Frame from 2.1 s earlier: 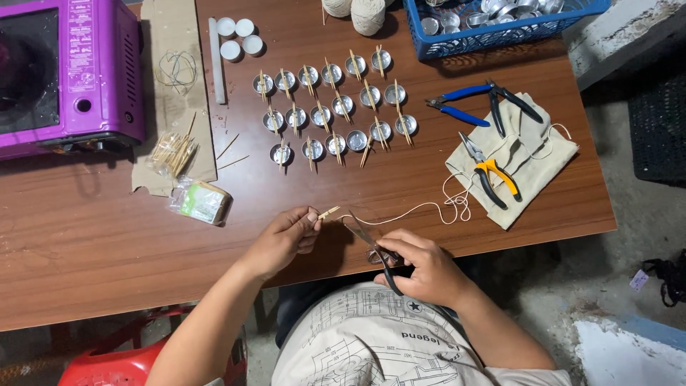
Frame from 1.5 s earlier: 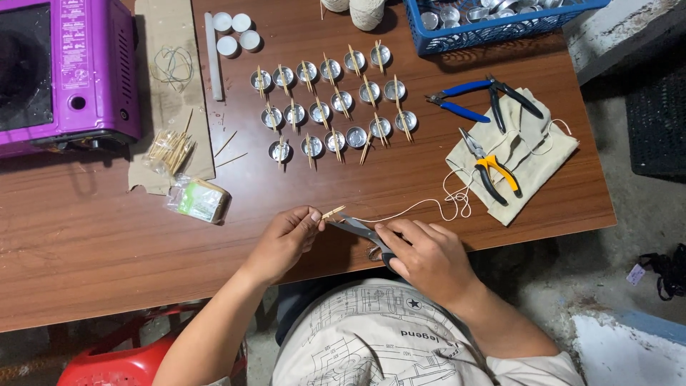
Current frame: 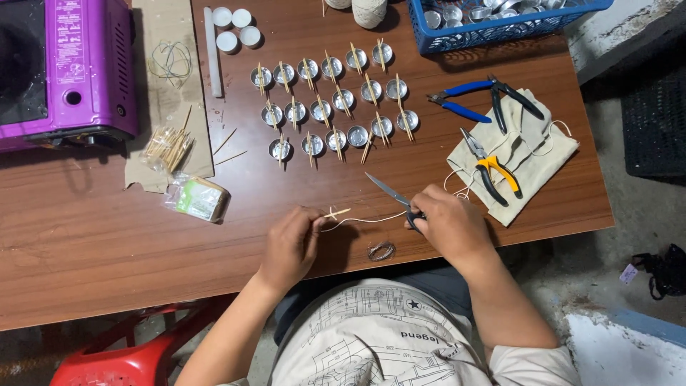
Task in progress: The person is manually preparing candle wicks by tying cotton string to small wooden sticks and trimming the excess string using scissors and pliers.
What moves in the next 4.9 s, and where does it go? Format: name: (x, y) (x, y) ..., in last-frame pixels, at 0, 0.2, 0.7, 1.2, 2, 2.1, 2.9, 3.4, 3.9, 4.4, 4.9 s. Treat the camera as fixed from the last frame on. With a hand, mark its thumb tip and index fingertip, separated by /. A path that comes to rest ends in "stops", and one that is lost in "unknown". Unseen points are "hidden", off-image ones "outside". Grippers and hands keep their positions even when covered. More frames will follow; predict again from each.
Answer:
yellow and black needle-nose pliers: (487, 164) (487, 164) (487, 164) (487, 165) (393, 249) (390, 250) (390, 249) (390, 250) (389, 250) (385, 255) (385, 259)
wooden stick pair with wick: (334, 213) (340, 218) (341, 216) (332, 207) (335, 228) (335, 228) (337, 229) stops
left hand: (320, 222)/(323, 225) (326, 224)/(328, 219) (329, 222)/(332, 223) (325, 217)/(327, 218) (328, 234)/(327, 230) (326, 237)/(327, 231) (330, 237)/(329, 233) (330, 236)/(330, 232) (329, 235)/(330, 233) (329, 231)/(329, 233) (335, 225)/(340, 220)
right hand: (416, 224)/(419, 215) (417, 224)/(420, 214) (410, 223)/(413, 217) (479, 191)/(495, 173) (417, 255)/(409, 266) (412, 251)/(408, 264) (409, 254)/(406, 268) (411, 254)/(408, 267) (409, 249)/(408, 269) (402, 246)/(396, 259) (401, 252)/(386, 264)

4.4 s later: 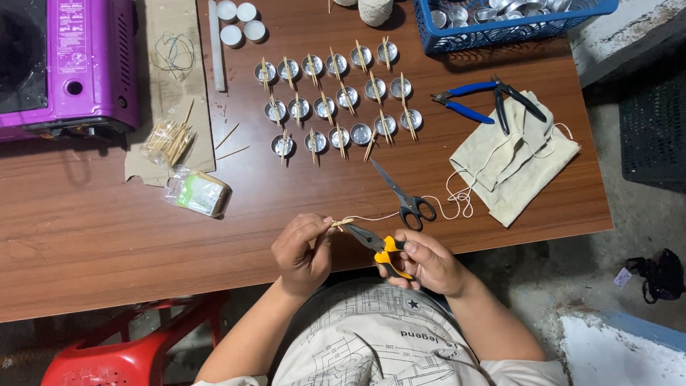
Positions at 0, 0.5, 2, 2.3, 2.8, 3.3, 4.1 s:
left hand: (331, 225)/(332, 226) (337, 219)/(343, 214) (342, 220)/(345, 214) (334, 214)/(348, 205) (356, 256)/(356, 227) (324, 235)/(341, 213) (338, 228)/(347, 228)

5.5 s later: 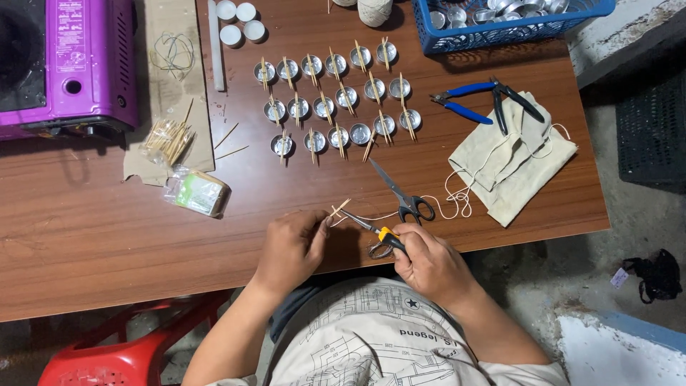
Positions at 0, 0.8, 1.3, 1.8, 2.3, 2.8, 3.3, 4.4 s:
yellow and black needle-nose pliers: (386, 235) (380, 255) (425, 198) (455, 166) stops
wooden stick pair with wick: (337, 210) (347, 222) (333, 209) (341, 210) (366, 225) (366, 232) (362, 223) (348, 177)
left hand: (328, 223)/(332, 222) (348, 229)/(355, 231) (335, 220)/(343, 218) (340, 222)/(347, 220) (365, 235)/(371, 233) (368, 241)/(372, 241) (367, 234)/(372, 237) (349, 188)/(347, 183)
right hand: (393, 251)/(400, 244) (393, 234)/(379, 276) (431, 222)/(426, 216) (454, 187)/(463, 166) (384, 220)/(373, 210) (372, 231)/(365, 232) (361, 223)/(362, 226) (469, 59)/(470, 56)

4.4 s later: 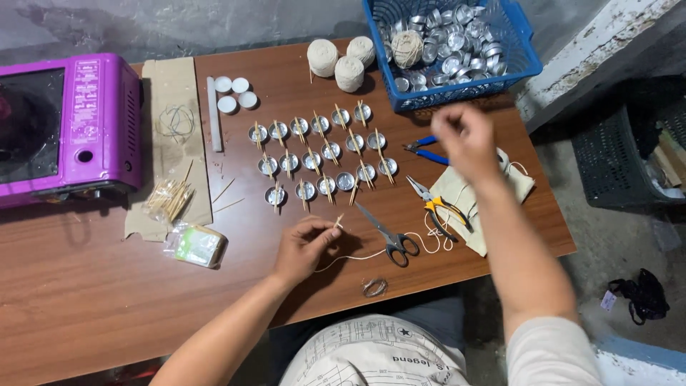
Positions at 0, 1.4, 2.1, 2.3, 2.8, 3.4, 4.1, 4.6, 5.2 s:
wooden stick pair with wick: (338, 223) (339, 216) (340, 217) (340, 217) (338, 214) (334, 217) (297, 199) (294, 96) (287, 103)
small aluminum tealight cup: hidden hidden (434, 30) (441, 31) (352, 61) (286, 101) stops
left hand: (340, 233)/(338, 228) (340, 229)/(342, 223) (341, 230)/(341, 224) (340, 230)/(341, 224) (339, 228)/(340, 224) (339, 226)/(336, 222) (305, 212)/(285, 213) (300, 210)/(292, 210) (303, 216)/(298, 215)
right hand: (430, 120)/(431, 118) (428, 49)/(430, 46) (445, 33)/(438, 29) (450, 25)/(443, 25) (350, 73)/(355, 53) (296, 78)/(295, 69) (300, 204)/(294, 204) (302, 109)/(300, 108) (290, 109)/(294, 104)

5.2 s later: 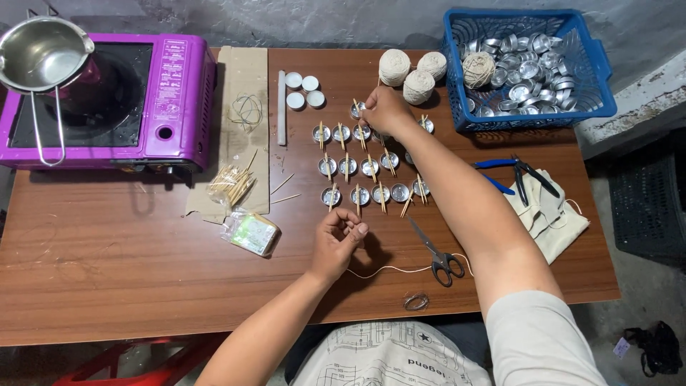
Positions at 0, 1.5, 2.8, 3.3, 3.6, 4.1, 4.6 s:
long white cotton string: (462, 255) (462, 255) (460, 254) (417, 265) stops
left hand: (364, 224)/(357, 221) (366, 226)/(359, 223) (373, 278)/(369, 256) (357, 260)/(355, 255) (357, 268)/(355, 266) (360, 271)/(357, 272) (359, 273)/(360, 273)
right hand: (359, 115)/(363, 111) (348, 109)/(354, 108) (401, 273)/(407, 269) (440, 255)/(438, 252) (430, 280)/(438, 270) (435, 273)/(439, 278) (441, 273)/(445, 277)

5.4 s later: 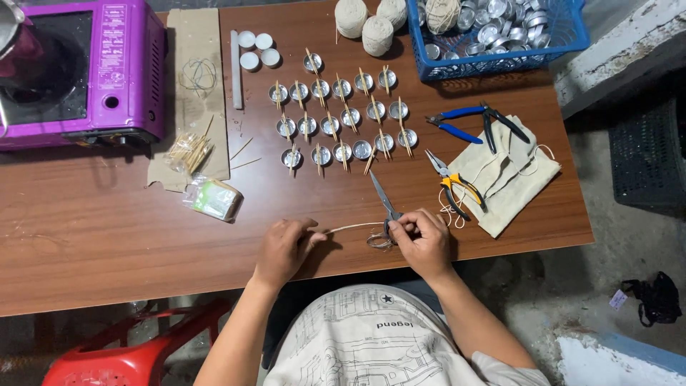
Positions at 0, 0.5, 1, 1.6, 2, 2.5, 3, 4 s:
long white cotton string: (375, 223) (425, 213) (428, 209) (424, 207) (412, 209) (421, 204) (418, 207) (415, 203)
small coil of thin wire: (381, 241) hidden hidden (379, 233) (408, 195) (409, 186) stops
left hand: (322, 233)/(315, 226) (364, 251)/(348, 235) (365, 227)/(344, 214) (337, 214)/(320, 208) (330, 214)/(313, 208) (364, 232)/(343, 221) (346, 223)/(322, 214) (330, 211)/(324, 222)
right hand: (391, 222)/(399, 224) (353, 248)/(358, 255) (364, 222)/(366, 226) (383, 242)/(388, 227) (414, 210)/(416, 203) (343, 242)/(350, 240) (355, 217)/(351, 219) (422, 178)/(421, 174)

